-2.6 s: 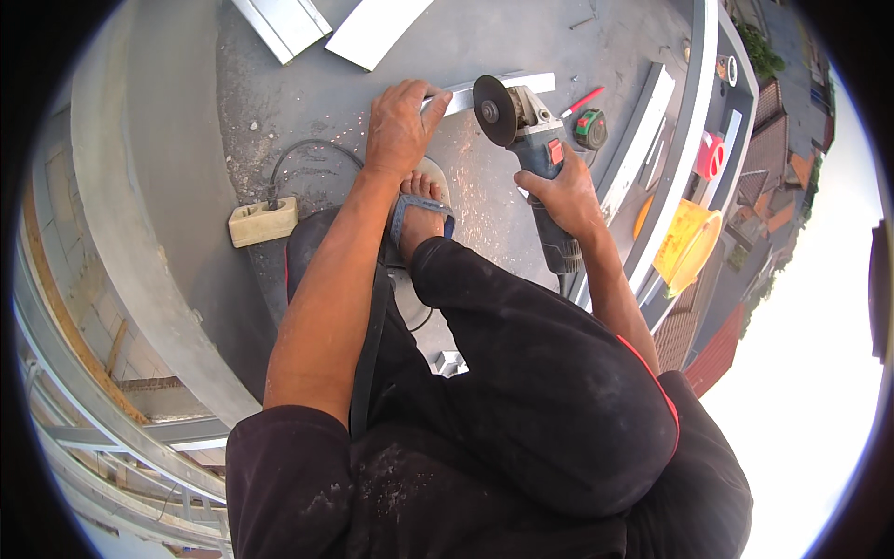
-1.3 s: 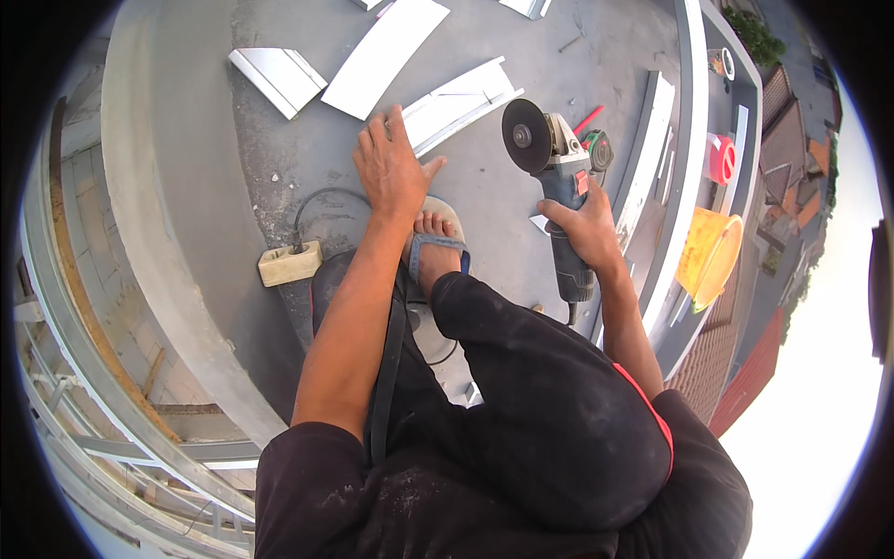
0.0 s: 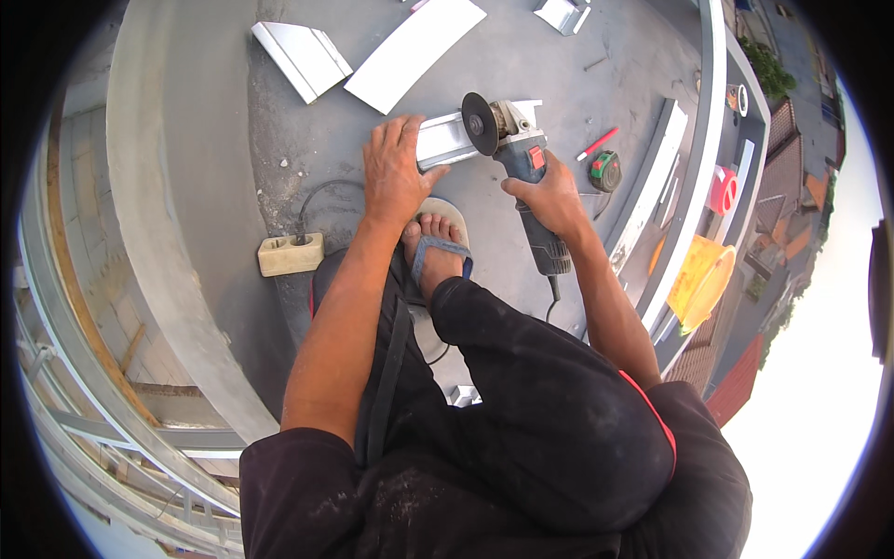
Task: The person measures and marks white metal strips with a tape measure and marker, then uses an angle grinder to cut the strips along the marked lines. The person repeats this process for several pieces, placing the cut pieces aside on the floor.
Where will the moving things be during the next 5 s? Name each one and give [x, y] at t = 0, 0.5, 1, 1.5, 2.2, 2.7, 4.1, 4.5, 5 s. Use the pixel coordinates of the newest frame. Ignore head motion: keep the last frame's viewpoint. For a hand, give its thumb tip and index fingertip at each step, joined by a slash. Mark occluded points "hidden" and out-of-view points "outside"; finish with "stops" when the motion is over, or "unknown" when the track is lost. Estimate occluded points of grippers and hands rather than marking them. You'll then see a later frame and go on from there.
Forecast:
angle grinder: [528, 170] [631, 192] [597, 209] [597, 201] [589, 197] [575, 203] [562, 160] [555, 168] [555, 168]
white metal strip with diagonal cut: [450, 137] [441, 143] [388, 136] [381, 173] [359, 156] [293, 48] outside outside outside
left hand: [442, 169]/[420, 118] [426, 173]/[394, 132] [387, 194]/[336, 164] [374, 217]/[325, 177] [376, 193]/[320, 177] [321, 63]/[272, 94] outside [406, 3]/[372, 21] outside
right hand: [508, 183]/[528, 168] [615, 193]/[612, 195] [583, 212]/[584, 211] [633, 201]/[585, 187] [589, 201]/[570, 180] [561, 204]/[557, 199] [550, 166]/[555, 158] [545, 172]/[551, 163] [543, 172]/[554, 166]

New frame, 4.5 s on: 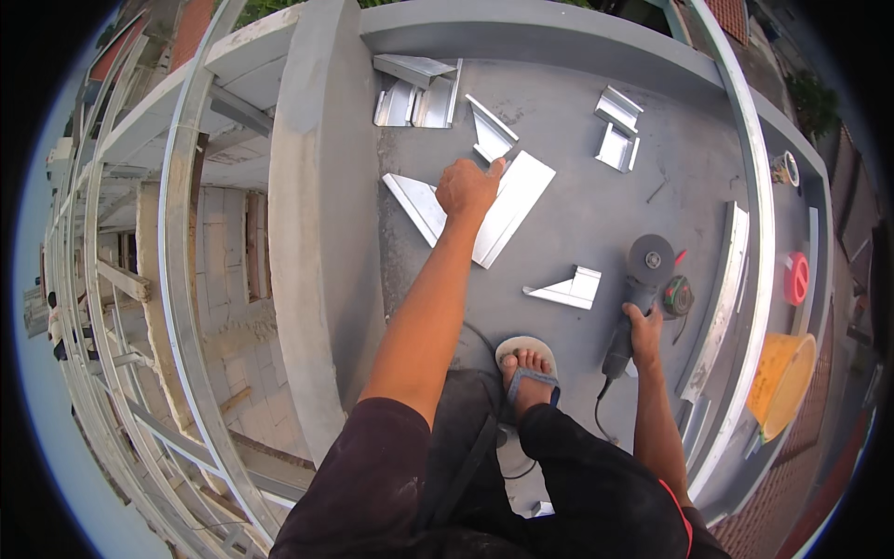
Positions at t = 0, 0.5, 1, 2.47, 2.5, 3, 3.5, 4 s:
notched white metal offcut: [573, 289] [573, 289] [573, 289] [573, 289] [573, 289] [583, 288] [542, 120] [518, 134]
small tapered metal offcut: [490, 130] [548, 124] [586, 93] stops
left hand: [500, 164]/[477, 180] [529, 141]/[518, 155] [475, 185]/[452, 184] [512, 255]/[478, 200] [511, 255]/[476, 201] [564, 308]/[577, 268] [525, 136]/[509, 98] [503, 247]/[471, 204]

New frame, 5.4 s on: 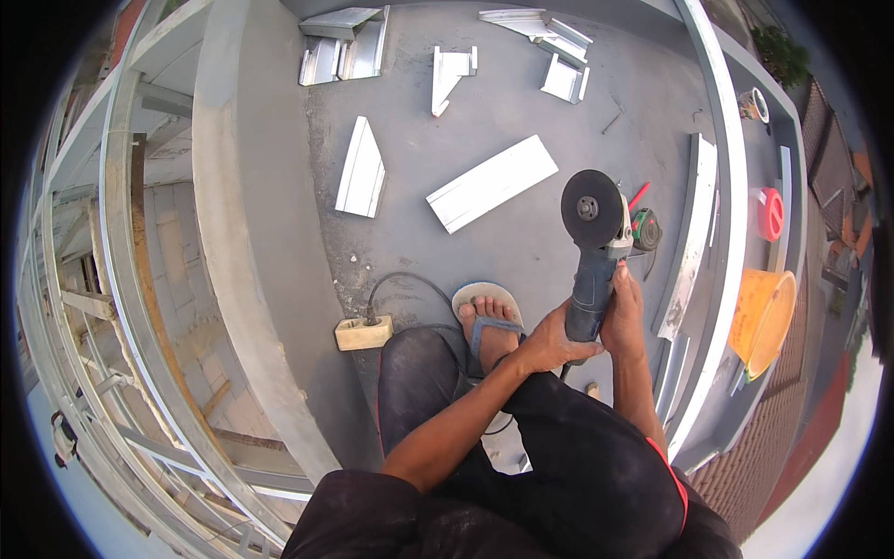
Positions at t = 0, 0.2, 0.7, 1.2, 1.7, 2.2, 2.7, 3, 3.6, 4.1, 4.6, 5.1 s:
angle grinder: [596, 259] [595, 263] [608, 276] [604, 256] [566, 274] [577, 276] [566, 250] [559, 241] [561, 239] [563, 237] stops
long white metal strip: [492, 183] [492, 183] [492, 183] [492, 183] [503, 200] [508, 198] [494, 181] [494, 184] [495, 184] [492, 184] [486, 187] [485, 188]
left hand: [602, 348]/[591, 311] [598, 358]/[596, 331] [607, 373]/[608, 341] [476, 238]/[444, 190] [471, 241]/[451, 197] [474, 239]/[450, 202] [453, 201]/[451, 195] stops
right hand: [614, 263]/[594, 259] [625, 269]/[590, 261] [629, 278]/[599, 282] [586, 275]/[601, 255] [550, 291]/[570, 271] [558, 294]/[578, 267] [550, 271]/[573, 244] [545, 264]/[568, 239] [545, 261]/[568, 236] [547, 256]/[566, 229] [543, 257]/[566, 232] [539, 252]/[564, 232]

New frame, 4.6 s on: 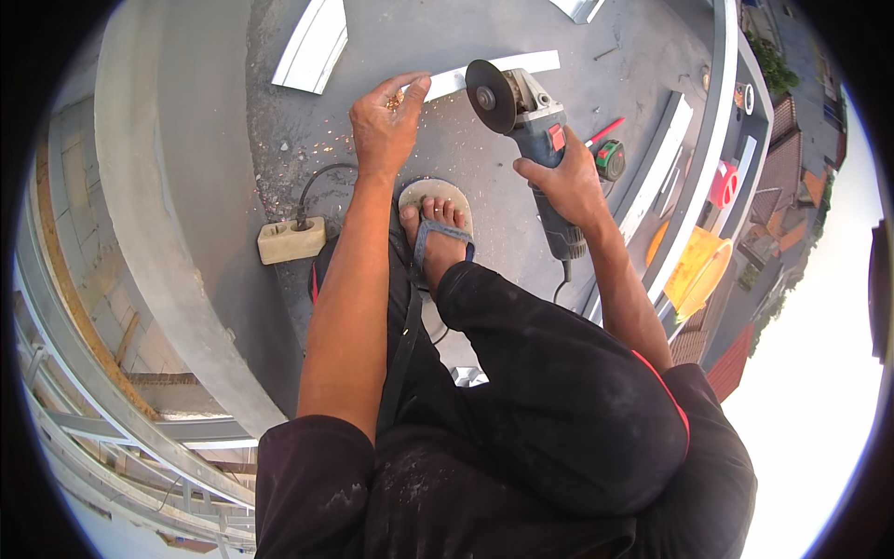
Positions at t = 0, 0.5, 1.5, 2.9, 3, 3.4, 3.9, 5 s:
angle grinder: [539, 147] [538, 142] [538, 139] [533, 136] [531, 138] [535, 138] [537, 136] [581, 197]
long white metal strip: [468, 77] [466, 78] [465, 79] [468, 66] [464, 71] [467, 71] [465, 72] [484, 116]
left hand: [429, 78]/[424, 77] [432, 81]/[424, 78] [432, 80]/[424, 78] [420, 71]/[408, 73] [423, 75]/[412, 77] [427, 76]/[419, 78] [430, 74]/[421, 77] [476, 166]/[448, 138]
right hand: [518, 165]/[541, 144] [516, 159]/[541, 143] [515, 156]/[540, 140] [514, 156]/[536, 132] [513, 156]/[534, 132] [514, 157]/[536, 139] [516, 153]/[538, 135] [564, 210]/[582, 190]

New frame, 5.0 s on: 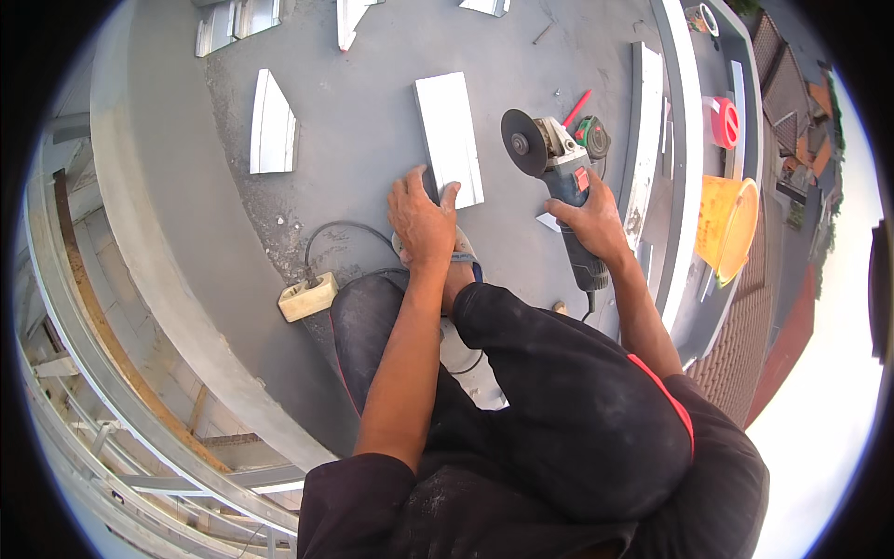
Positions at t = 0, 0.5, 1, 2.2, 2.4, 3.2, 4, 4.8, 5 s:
angle grinder: [566, 186] [563, 191] [555, 211] [553, 211] [554, 210] [553, 206] [553, 204] [550, 195] [549, 189]
long white metal strip: [448, 140] [449, 137] [483, 150] stops
left hand: [458, 188]/[423, 171] [484, 192]/[424, 157] [467, 194]/[445, 170] stops
right hand: [549, 204]/[567, 179] [548, 211]/[568, 186] [543, 230]/[564, 207] [542, 228]/[562, 210] [542, 228]/[562, 206] [541, 224]/[558, 205] [539, 223]/[560, 203] [534, 212]/[553, 194] [533, 207]/[552, 190]

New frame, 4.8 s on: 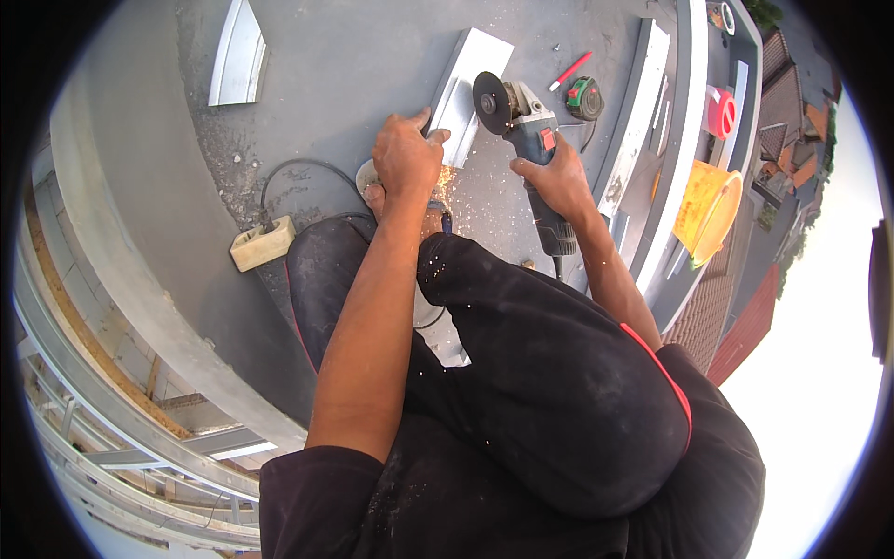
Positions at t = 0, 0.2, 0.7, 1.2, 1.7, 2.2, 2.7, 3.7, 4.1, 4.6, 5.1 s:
angle grinder: [535, 150] [535, 143] [533, 139] [531, 135] [532, 130] [552, 128] [608, 173] [547, 167] [546, 165] [543, 153] [545, 158]
long white metal strip: [468, 95] [467, 95] [467, 96] [466, 95] [466, 95] [464, 94] [456, 71] [475, 130] stops
left hand: [446, 134]/[425, 110] [445, 134]/[425, 113] [444, 134]/[425, 113] [447, 133]/[425, 111] [445, 133]/[426, 113] [452, 134]/[422, 110] [393, 98]/[414, 53] [417, 153]/[427, 108] stops
right hand: [516, 165]/[537, 150] [516, 159]/[536, 145] [515, 156]/[536, 141] [513, 152]/[535, 139] [513, 145]/[536, 133] [533, 142]/[548, 127] [588, 182]/[603, 170] [532, 184]/[550, 173] [532, 183]/[551, 171] [528, 170]/[551, 158] [530, 176]/[551, 165]

